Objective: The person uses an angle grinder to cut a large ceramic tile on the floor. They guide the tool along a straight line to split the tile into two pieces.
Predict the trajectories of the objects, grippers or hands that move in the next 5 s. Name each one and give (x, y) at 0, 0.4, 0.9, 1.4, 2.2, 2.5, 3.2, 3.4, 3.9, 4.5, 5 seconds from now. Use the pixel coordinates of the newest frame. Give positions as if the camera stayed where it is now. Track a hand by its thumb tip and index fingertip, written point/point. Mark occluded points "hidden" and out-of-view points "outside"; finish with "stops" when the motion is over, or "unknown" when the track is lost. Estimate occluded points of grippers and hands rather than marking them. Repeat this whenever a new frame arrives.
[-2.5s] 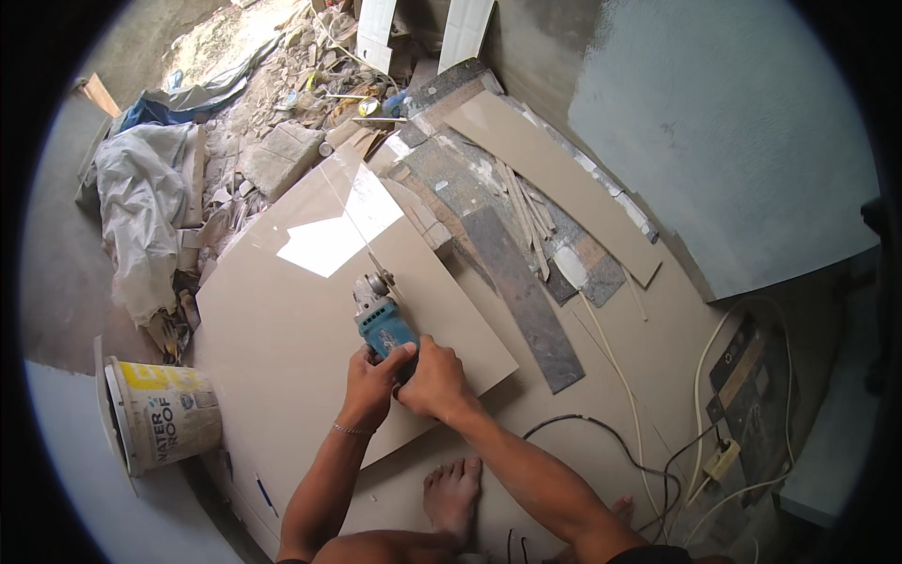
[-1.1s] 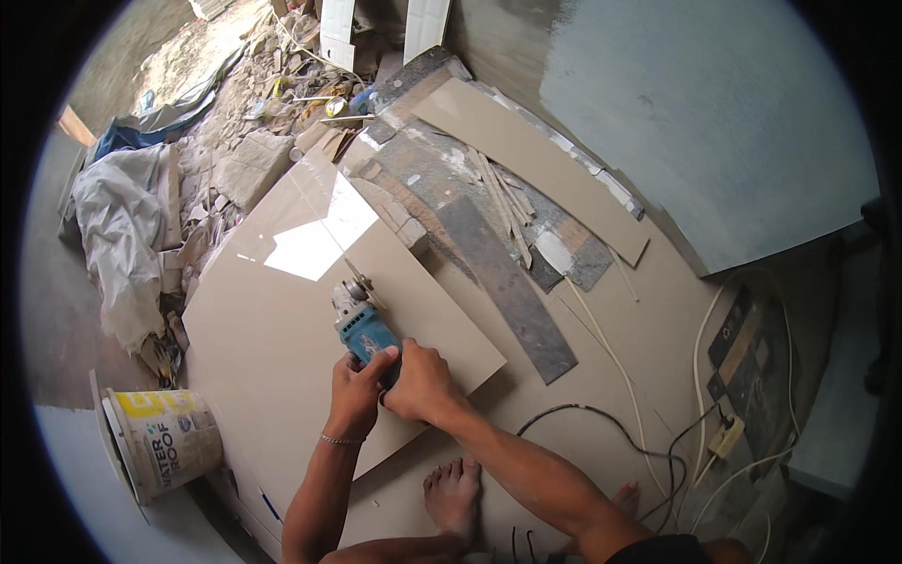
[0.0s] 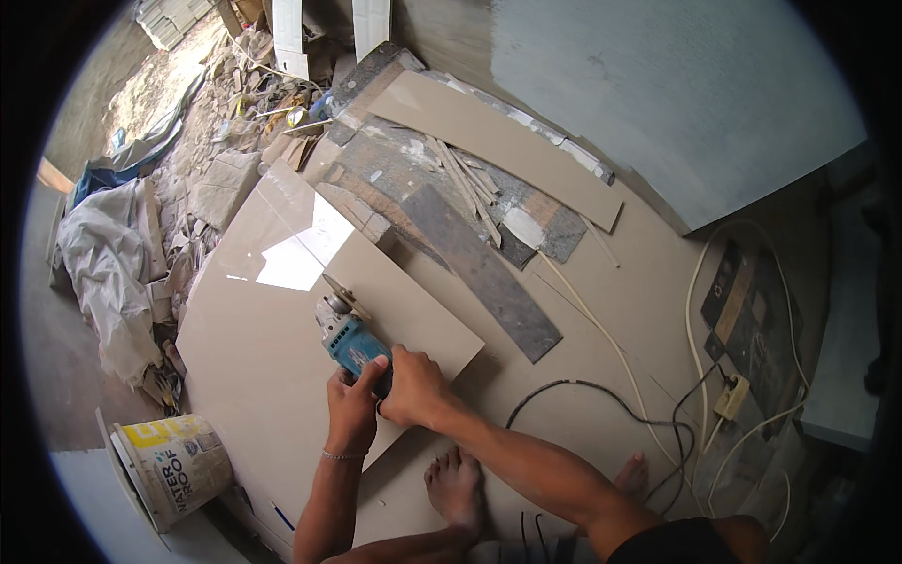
blue angle grinder: (352, 341) (356, 345) (356, 345) (359, 347) (366, 356) (368, 359) (373, 363) (377, 368) (382, 373) (382, 376) (386, 381)
left hand: (379, 358)/(378, 361) (381, 361)/(382, 364) (383, 364)/(384, 366) (386, 367)/(387, 369) (397, 376)/(396, 379) (397, 378)/(397, 382) (403, 385)/(401, 390) (407, 387)/(405, 391) (412, 391)/(412, 396) (379, 422)/(361, 392) (389, 424)/(375, 395)
right hand: (383, 403)/(399, 367) (389, 404)/(403, 371) (387, 406)/(403, 373) (390, 409)/(405, 375) (402, 417)/(415, 385) (403, 420)/(415, 387) (409, 425)/(420, 393) (413, 429)/(425, 396) (418, 433)/(430, 402) (421, 432)/(430, 401) (431, 435)/(435, 407)

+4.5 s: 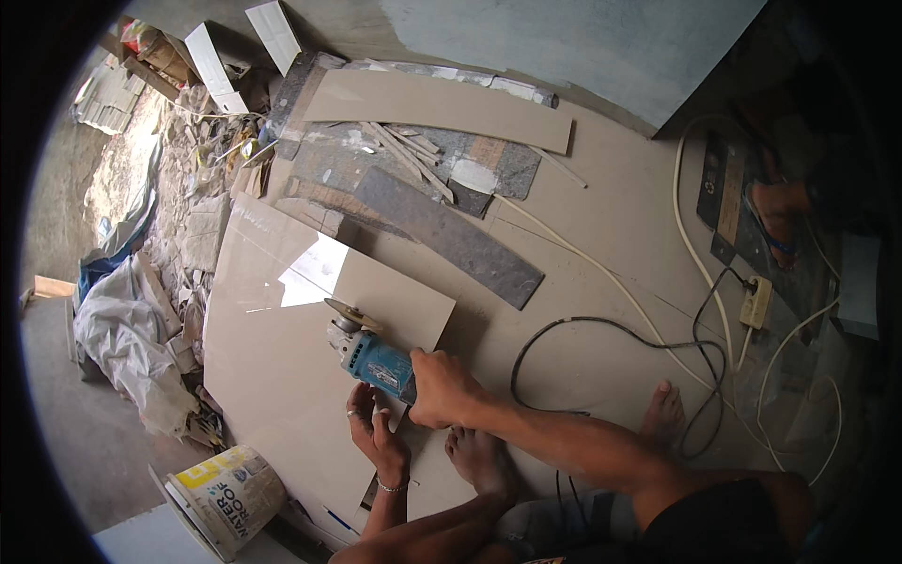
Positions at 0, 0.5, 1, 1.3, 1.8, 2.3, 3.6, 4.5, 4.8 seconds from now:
blue angle grinder: (374, 360) (378, 363) (384, 368) (387, 368) (391, 372) (398, 375) (415, 385) (424, 390) (425, 392)
left hand: (382, 405)/(363, 380) (403, 404)/(382, 380) (404, 405)/(383, 381) (405, 405)/(385, 385) (405, 404)/(387, 386) (402, 403)/(386, 381) (400, 399)/(385, 371) (398, 399)/(382, 369) (397, 400)/(374, 369)
right hand: (423, 406)/(427, 373) (433, 406)/(433, 377) (441, 410)/(439, 382) (442, 411)/(441, 382) (449, 416)/(447, 387) (454, 420)/(453, 391) (466, 432)/(470, 398) (480, 433)/(479, 401) (482, 436)/(480, 402)

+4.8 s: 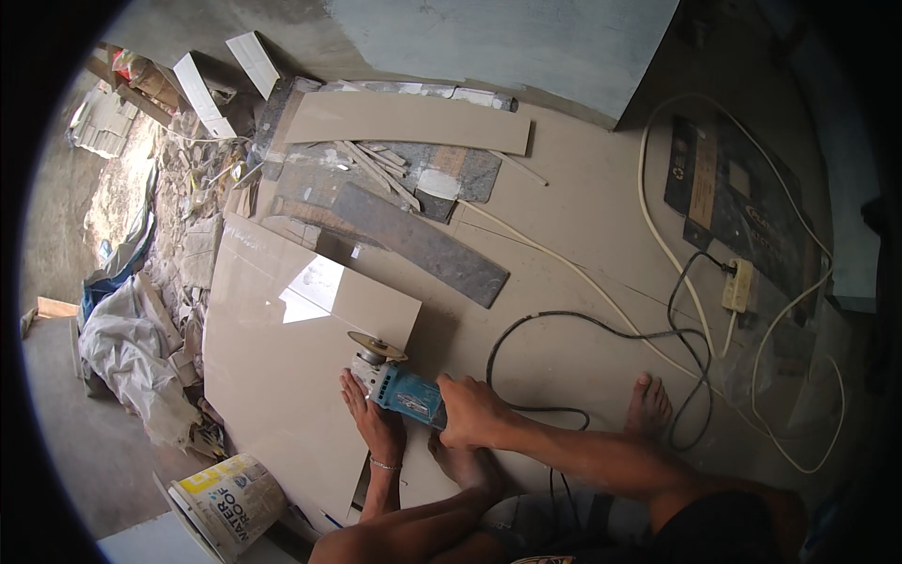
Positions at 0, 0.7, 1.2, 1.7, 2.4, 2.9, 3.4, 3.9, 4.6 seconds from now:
blue angle grinder: (402, 391) (405, 391) (410, 393) (409, 393) (374, 371) (372, 370) (375, 372) (383, 375) (393, 382)
left hand: (381, 402)/(357, 372) (382, 402)/(353, 370) (379, 401)/(353, 369) (381, 399)/(354, 370) (379, 383)/(390, 382) (385, 373)/(394, 381) (388, 374)/(399, 383) (395, 377)/(404, 385) (407, 385)/(416, 395)
right hand: (457, 432)/(456, 400) (463, 430)/(460, 401) (467, 431)/(463, 402) (461, 429)/(462, 400) (432, 411)/(431, 386) (430, 411)/(429, 387) (433, 414)/(433, 388) (438, 418)/(439, 390) (446, 425)/(449, 396)

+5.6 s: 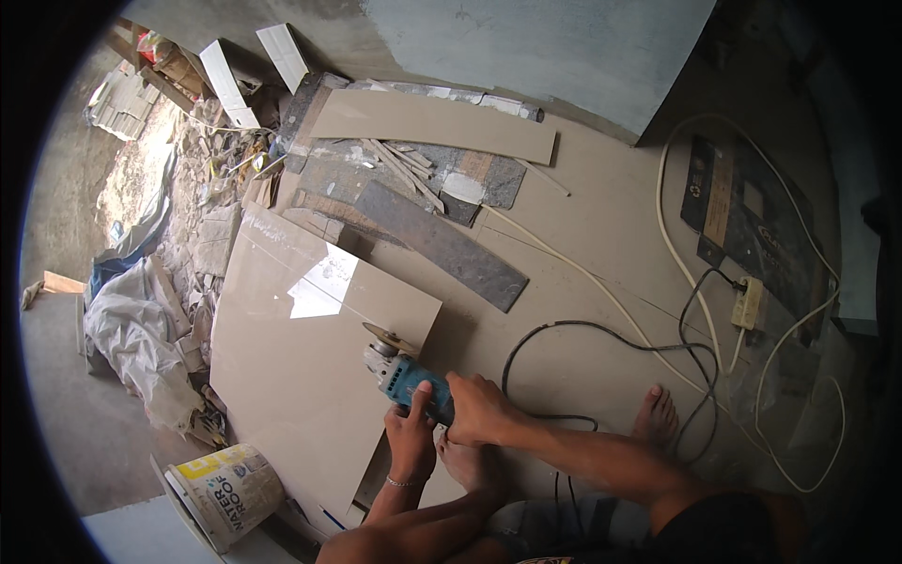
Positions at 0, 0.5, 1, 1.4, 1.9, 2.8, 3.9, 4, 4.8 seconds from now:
blue angle grinder: (407, 381) (329, 373) (245, 330) (233, 269) (235, 254) stops
left hand: (422, 385)/(429, 396) (342, 378)/(356, 385) (252, 332)/(266, 334) (238, 269)/(251, 273) (236, 249)/(248, 256) (239, 248)/(250, 255) (247, 256)/(256, 260) stops
right hand: (457, 426)/(461, 396) (396, 421)/(394, 384) (291, 377)/(294, 340) (267, 313)/(276, 277) (257, 289)/(271, 261) (251, 285)/(266, 263) stops

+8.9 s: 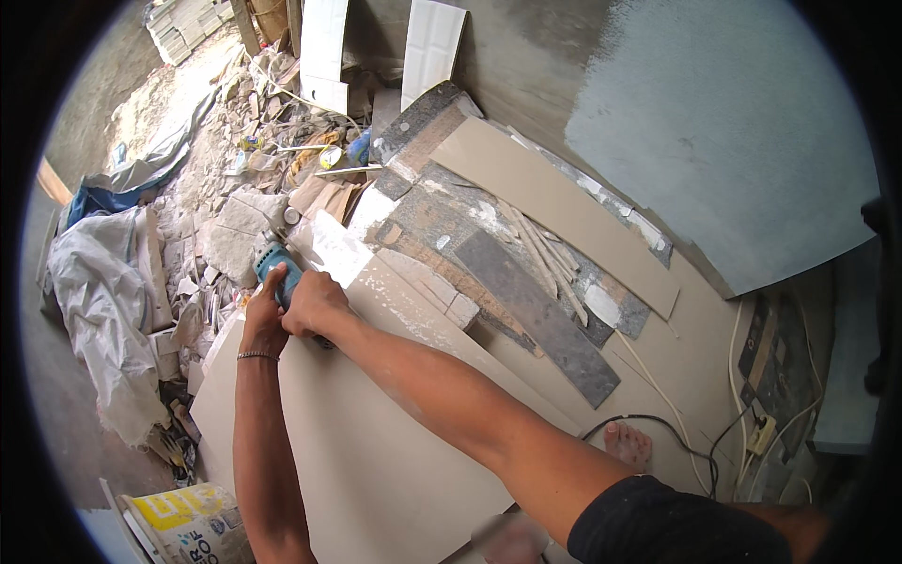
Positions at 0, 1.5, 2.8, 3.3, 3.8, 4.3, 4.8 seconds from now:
blue angle grinder: (276, 264) (283, 270) (276, 263) (280, 268) (287, 278) (292, 283) (286, 276)
left hand: (280, 266)/(290, 274) (285, 271)/(294, 281) (281, 263)/(291, 270) (284, 269)/(295, 282) (291, 278)/(301, 294) (296, 286)/(305, 300) (290, 276)/(300, 290)
right hand: (284, 321)/(312, 299) (293, 328)/(315, 305) (283, 318)/(311, 296) (294, 329)/(317, 303) (300, 338)/(326, 315) (305, 346)/(333, 322) (298, 336)/(324, 310)

